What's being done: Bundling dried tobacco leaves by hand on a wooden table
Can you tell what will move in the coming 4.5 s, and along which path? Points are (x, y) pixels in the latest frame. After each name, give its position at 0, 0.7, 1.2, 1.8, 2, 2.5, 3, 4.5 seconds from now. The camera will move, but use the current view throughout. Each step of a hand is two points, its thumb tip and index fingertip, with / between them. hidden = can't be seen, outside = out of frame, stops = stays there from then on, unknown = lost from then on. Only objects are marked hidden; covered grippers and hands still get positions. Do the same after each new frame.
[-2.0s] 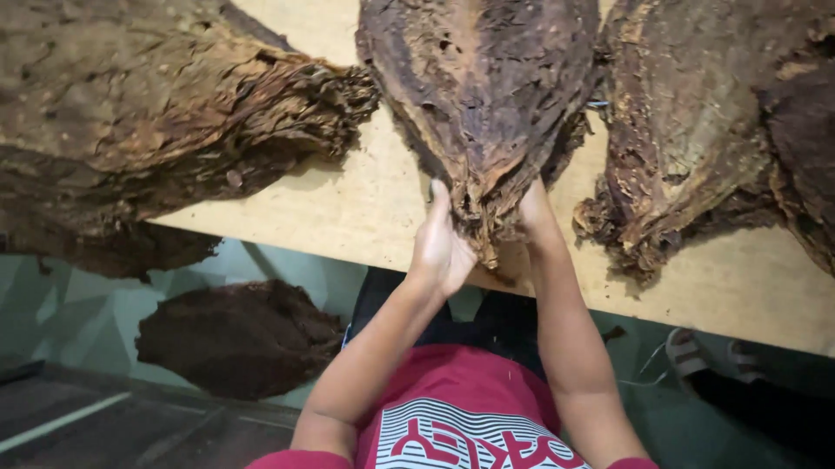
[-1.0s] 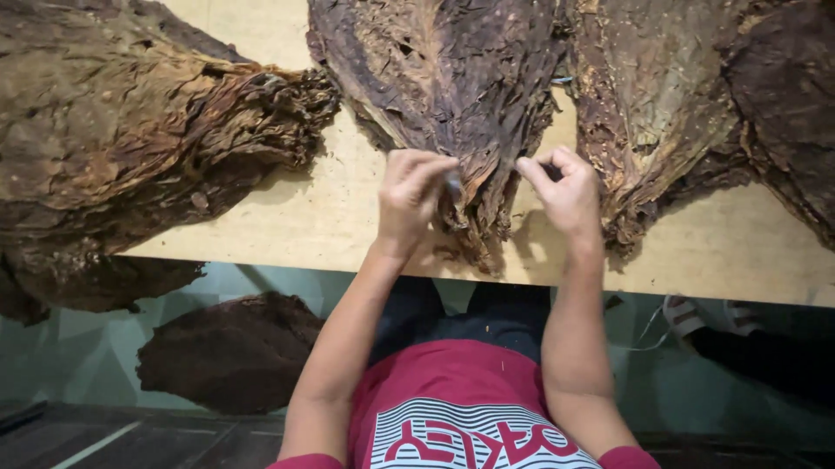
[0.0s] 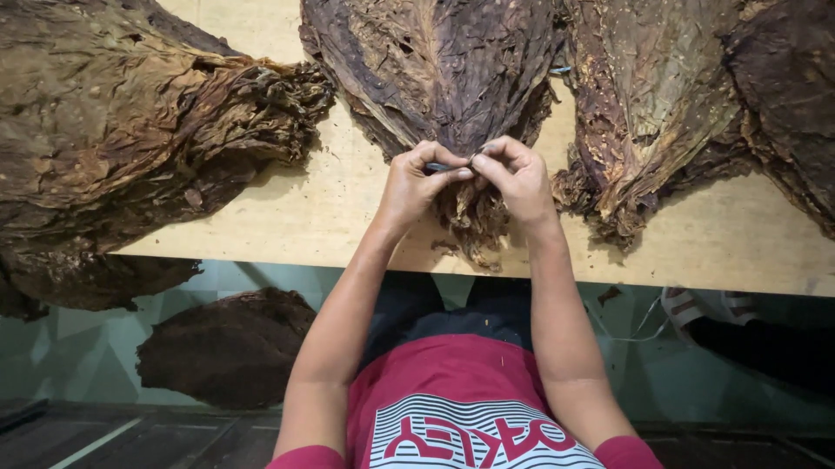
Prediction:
dark tobacco leaf bundle with tan center: (433, 63) (434, 63) (432, 65) (438, 58) (427, 37) (419, 5) stops
thin blue-gray tying strip: (450, 167) (444, 159) (441, 151) (461, 162) (461, 160) (460, 154) (460, 167) (444, 165)
left hand: (473, 175)/(465, 160) (462, 160)/(454, 154) (465, 150)/(453, 145) (434, 153)/(428, 153) (443, 161)/(432, 161) (447, 136)/(454, 144) (453, 138)/(452, 151) (434, 150)/(433, 141)
right hand: (473, 161)/(477, 157) (454, 179)/(472, 164) (463, 164)/(473, 163) (500, 170)/(510, 183) (492, 166)/(504, 182) (487, 148)/(490, 161) (476, 162)/(476, 172) (454, 172)/(456, 159)

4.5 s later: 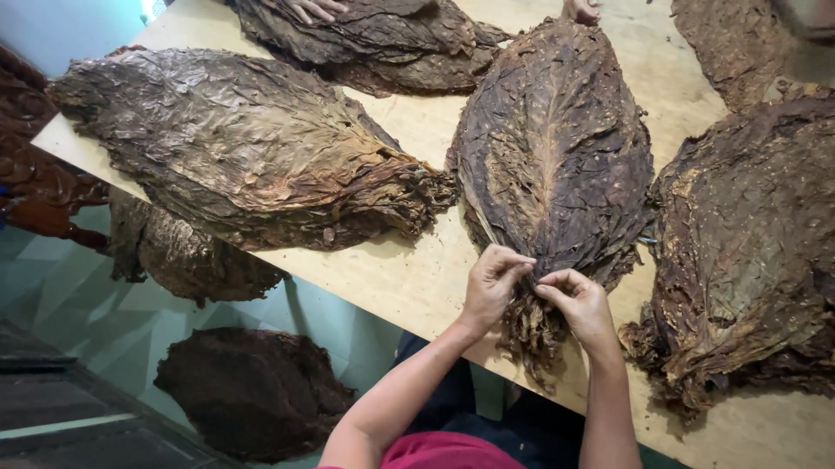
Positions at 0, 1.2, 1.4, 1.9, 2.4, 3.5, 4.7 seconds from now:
dark tobacco leaf bundle with tan center: (552, 163) (555, 163) (555, 161) (553, 182) (552, 198) (549, 204) (561, 160)
thin blue-gray tying strip: (532, 279) (547, 284) (548, 285) (550, 288) (552, 291) (549, 286) hidden
left hand: (531, 264)/(534, 257) (544, 295)/(542, 288) (548, 296)/(548, 287) (536, 293)/(536, 290) (547, 287)/(550, 285) (544, 277)/(540, 274) (537, 92)/(555, 93)
right hand: (537, 288)/(541, 279) (550, 287)/(549, 282) (558, 279)/(556, 275) (550, 298)/(569, 280) (555, 294)/(559, 294) (558, 309)/(560, 310) (518, 311)/(526, 292)

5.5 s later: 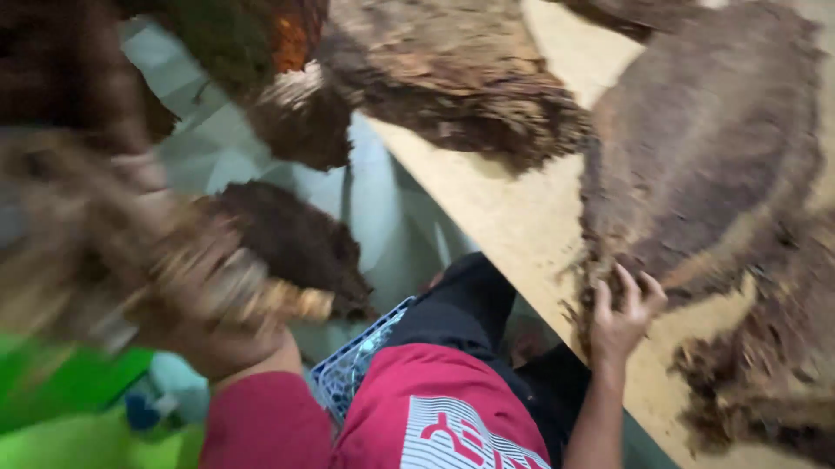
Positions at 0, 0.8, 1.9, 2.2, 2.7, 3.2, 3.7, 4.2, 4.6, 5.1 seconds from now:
dark tobacco leaf bundle with tan center: (85, 182) (242, 219) (484, 223) stops
tobacco leaf bunch with holed top leaf: (705, 156) (705, 156) (705, 156) (705, 156) (705, 156) (684, 183) (694, 175) (671, 193) (686, 184) (674, 195)
left hand: (25, 95)/(54, 23) (202, 140)/(214, 135) (346, 295)/(335, 295) (392, 293)/(386, 281) (519, 318)/(512, 323) (629, 273)/(614, 247) (684, 214)/(687, 205) (636, 258)/(628, 242) (645, 257)/(632, 261) (649, 263)/(641, 263)
right hand: (601, 283)/(619, 269) (630, 276)/(644, 272) (633, 273)/(647, 266) (622, 276)/(632, 264) (663, 308)/(664, 301) (679, 322)/(671, 313) (659, 310)/(654, 312) (625, 306)/(643, 306) (629, 307)/(635, 299) (640, 310)/(651, 305)

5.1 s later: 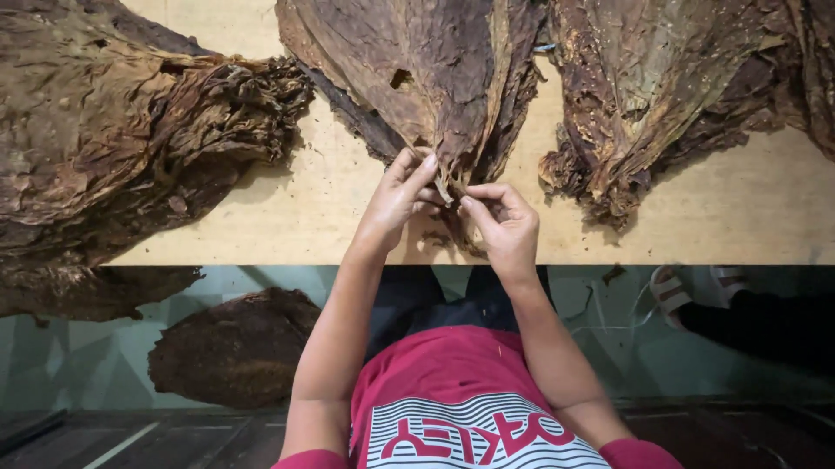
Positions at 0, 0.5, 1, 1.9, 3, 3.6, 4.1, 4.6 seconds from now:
tobacco leaf bunch with holed top leaf: (415, 65) (399, 48) (394, 42) (416, 79) (409, 39) (397, 30) (396, 31) (406, 59)
left hand: (436, 158)/(439, 157) (416, 106)/(421, 101) (387, 98)/(394, 80) (421, 176)/(410, 166) (397, 70)/(413, 74) (387, 67)/(401, 73) (393, 73)/(402, 86) (445, 149)/(448, 145)
right hand: (468, 200)/(471, 188) (481, 201)/(482, 196) (390, 193)/(411, 206) (446, 214)/(449, 210) (465, 192)/(480, 181) (434, 172)/(448, 148) (430, 152)/(445, 141) (439, 179)/(453, 168)

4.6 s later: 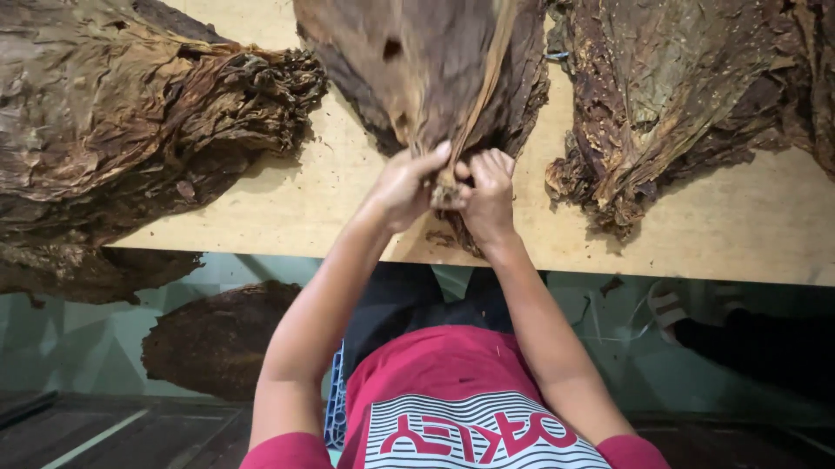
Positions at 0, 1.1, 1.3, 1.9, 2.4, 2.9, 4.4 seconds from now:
tobacco leaf bunch with holed top leaf: (424, 63) (427, 67) (425, 56) (426, 78) (426, 80) (422, 55) (419, 84)
left hand: (458, 152)/(460, 149) (452, 123)/(447, 131) (445, 96)/(452, 89) (465, 147)/(469, 152) (465, 148)/(466, 154) (431, 79)/(455, 77) (435, 163)/(437, 166)
right hand: (449, 182)/(463, 172) (498, 198)/(503, 192) (489, 219)/(493, 209) (492, 195)/(496, 192) (486, 197)/(484, 192) (441, 217)/(468, 195) (466, 206)/(466, 206)

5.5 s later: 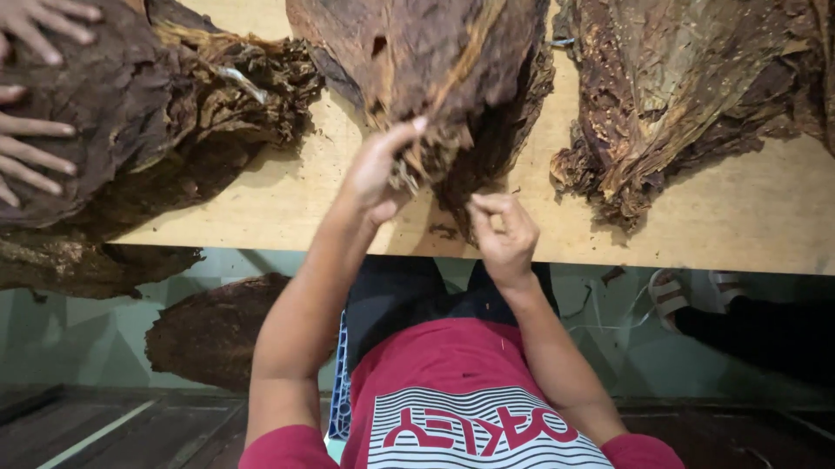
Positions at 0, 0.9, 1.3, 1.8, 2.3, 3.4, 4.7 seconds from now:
tobacco leaf bunch with holed top leaf: (417, 59) (414, 32) (412, 30) (421, 47) (422, 41) outside outside
left hand: (427, 124)/(431, 129) (397, 61)/(414, 68) (404, 71)/(417, 76) (455, 114)/(451, 116) (471, 146)/(441, 166) (418, 149)/(425, 149) (340, 118)/(414, 107)
right hand: (469, 202)/(472, 200) (471, 174)/(473, 167) (451, 190)/(458, 188) (445, 190)/(454, 178) (460, 194)/(461, 189) (556, 53)/(555, 53) (430, 146)/(428, 136)

